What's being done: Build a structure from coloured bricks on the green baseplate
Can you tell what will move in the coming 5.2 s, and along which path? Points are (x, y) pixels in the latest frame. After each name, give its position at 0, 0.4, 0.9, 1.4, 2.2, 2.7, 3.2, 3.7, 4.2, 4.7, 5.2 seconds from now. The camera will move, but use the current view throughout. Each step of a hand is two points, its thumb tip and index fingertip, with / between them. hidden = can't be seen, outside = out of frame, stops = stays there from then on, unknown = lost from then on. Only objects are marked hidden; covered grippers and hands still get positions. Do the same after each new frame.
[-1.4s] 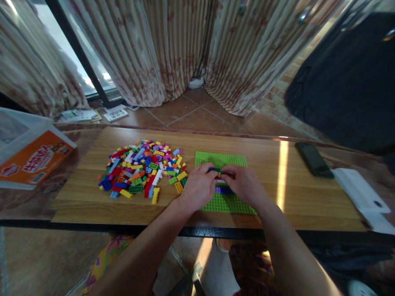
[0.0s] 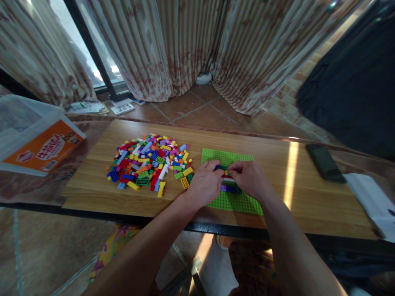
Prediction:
right hand: (231, 171)/(226, 173) (231, 171)/(226, 172) (232, 171)/(226, 173) (232, 171)/(227, 174) (235, 166)/(236, 169) (228, 169)/(236, 171) (228, 169)/(236, 171) (228, 169)/(235, 173) stops

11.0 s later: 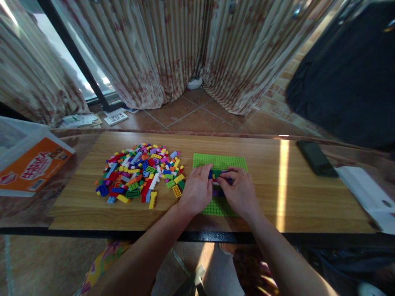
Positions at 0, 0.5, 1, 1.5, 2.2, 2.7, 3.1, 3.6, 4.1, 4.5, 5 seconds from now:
small yellow brick: (215, 178) (216, 176) (213, 175) (221, 172) (231, 166) (230, 166) (225, 166) (216, 172) (218, 176) (215, 175) (214, 175)
small dark green brick: hidden (212, 175) (211, 175) (209, 174) (202, 166) (206, 168) (204, 166) hidden hidden hidden hidden
left hand: (209, 180)/(213, 167) (210, 179)/(215, 171) (209, 179)/(215, 175) (208, 177)/(213, 173) (205, 169)/(207, 166) (207, 171)/(209, 167) (208, 167)/(208, 164) (218, 172)/(216, 175) (209, 170)/(210, 172) stops
right hand: (219, 177)/(218, 178) (217, 178)/(217, 180) (216, 179)/(214, 178) (216, 175)/(214, 178) (235, 167)/(231, 170) (234, 166)/(231, 170) (226, 169)/(229, 170) (216, 175)/(218, 174) (221, 176)/(216, 177) (218, 176)/(214, 177) (217, 175)/(214, 177)

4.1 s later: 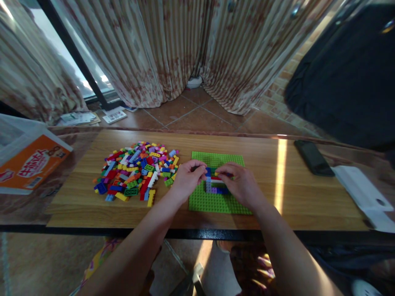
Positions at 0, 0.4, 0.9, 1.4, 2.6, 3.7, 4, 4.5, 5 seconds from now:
left hand: (207, 168)/(209, 170) (206, 168)/(208, 169) (207, 169)/(208, 170) (202, 163)/(206, 167) (180, 157)/(185, 154) (157, 163)/(169, 158) (148, 158)/(159, 152) (156, 162)/(163, 158) (151, 166)/(158, 164)
right hand: (220, 174)/(214, 176) (217, 174)/(212, 176) (215, 174)/(213, 175) (214, 171)/(217, 169) (223, 158)/(222, 163) (173, 180)/(169, 177) (176, 178)/(174, 181) stops

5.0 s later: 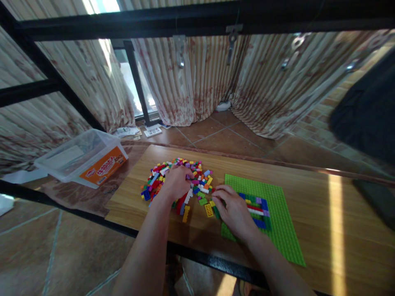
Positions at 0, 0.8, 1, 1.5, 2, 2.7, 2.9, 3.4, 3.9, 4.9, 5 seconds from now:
small light purple brick: hidden hidden (194, 175) (207, 178) (220, 187) (264, 206) (259, 214) (250, 214) (251, 213) (267, 210) (266, 211)
left hand: (189, 181)/(194, 181) (188, 177)/(195, 175) (194, 177)/(201, 174) (206, 182)/(212, 181) (218, 190)/(228, 189) (220, 188)/(227, 187) (220, 189)/(227, 188) stops
right hand: (215, 197)/(210, 200) (215, 197)/(211, 200) (216, 197)/(211, 200) (216, 195)/(211, 196) (221, 192)/(217, 186) (264, 208)/(261, 204) (259, 216)/(255, 213) (252, 214)/(247, 212) (250, 216)/(246, 213) (268, 210)/(266, 211) (268, 212)/(266, 212)

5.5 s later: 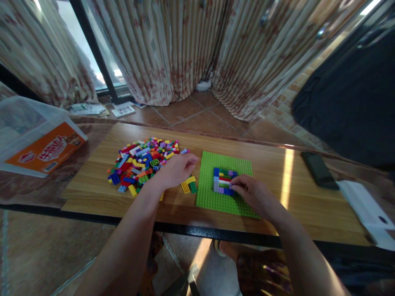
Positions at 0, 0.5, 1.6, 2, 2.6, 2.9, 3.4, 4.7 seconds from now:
left hand: (193, 167)/(199, 167) (192, 166)/(199, 165) (184, 154)/(191, 153) (169, 145)/(175, 144) (176, 152)/(183, 154) (175, 152)/(181, 152) (183, 159)/(190, 155) (147, 150)/(152, 153)
right hand: (232, 185)/(231, 188) (231, 184)/(231, 189) (228, 184)/(241, 195) (230, 179)/(238, 190) (231, 165)/(233, 178) (227, 167)/(229, 178) (219, 167)/(219, 175) (204, 173)/(207, 179)

